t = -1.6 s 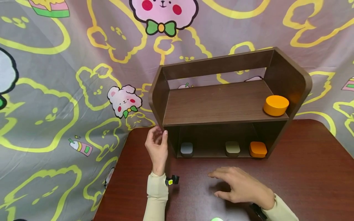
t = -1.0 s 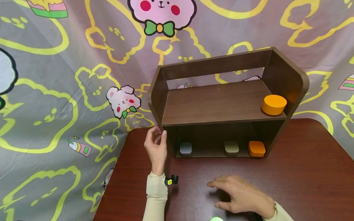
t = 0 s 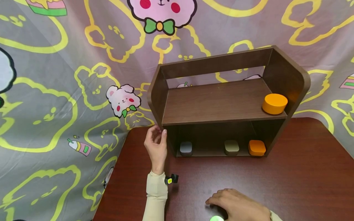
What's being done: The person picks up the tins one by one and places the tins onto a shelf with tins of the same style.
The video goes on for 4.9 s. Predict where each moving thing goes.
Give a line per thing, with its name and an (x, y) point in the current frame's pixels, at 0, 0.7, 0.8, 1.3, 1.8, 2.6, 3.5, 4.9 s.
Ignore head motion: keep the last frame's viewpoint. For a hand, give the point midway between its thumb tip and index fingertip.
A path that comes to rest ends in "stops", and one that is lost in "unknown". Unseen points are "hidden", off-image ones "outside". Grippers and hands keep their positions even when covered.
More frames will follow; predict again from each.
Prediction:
green round tin: (217, 219) (216, 219) (217, 219) (214, 220) (212, 215) (212, 194) (213, 178) (215, 159)
right hand: (209, 217) outside outside outside outside (211, 198) (214, 181) (216, 161)

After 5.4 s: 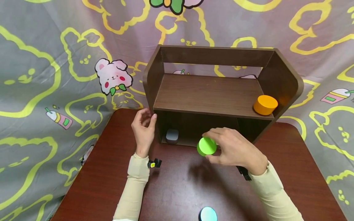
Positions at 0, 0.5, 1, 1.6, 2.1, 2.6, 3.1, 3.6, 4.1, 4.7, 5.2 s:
green round tin: (206, 147) (208, 141) (210, 134) (214, 123) (217, 112) (219, 104) stops
right hand: (205, 148) (208, 142) (209, 135) (213, 124) (215, 112) (216, 103) (215, 99) (215, 99) (216, 99) (223, 109) (222, 130)

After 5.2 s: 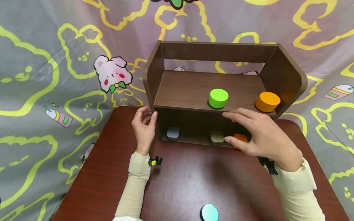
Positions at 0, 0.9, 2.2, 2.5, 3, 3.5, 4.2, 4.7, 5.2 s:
shiny blue round tin: (209, 213) (209, 213) (209, 213) (209, 213) (208, 209) (208, 196) (207, 183) (208, 178) (209, 173)
right hand: (224, 128) (207, 162) (202, 197) (200, 207) (203, 210) (205, 199) (205, 186) (206, 181) (208, 176)

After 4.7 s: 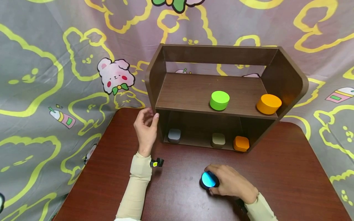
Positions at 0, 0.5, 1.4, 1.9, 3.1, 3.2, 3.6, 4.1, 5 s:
shiny blue round tin: (209, 180) (210, 174) (211, 166) (208, 162) (197, 141) (195, 139) (193, 134) (183, 125) (179, 105)
right hand: (207, 183) (209, 178) (210, 169) (206, 165) (195, 143) (193, 141) (190, 135) (181, 126) (176, 106)

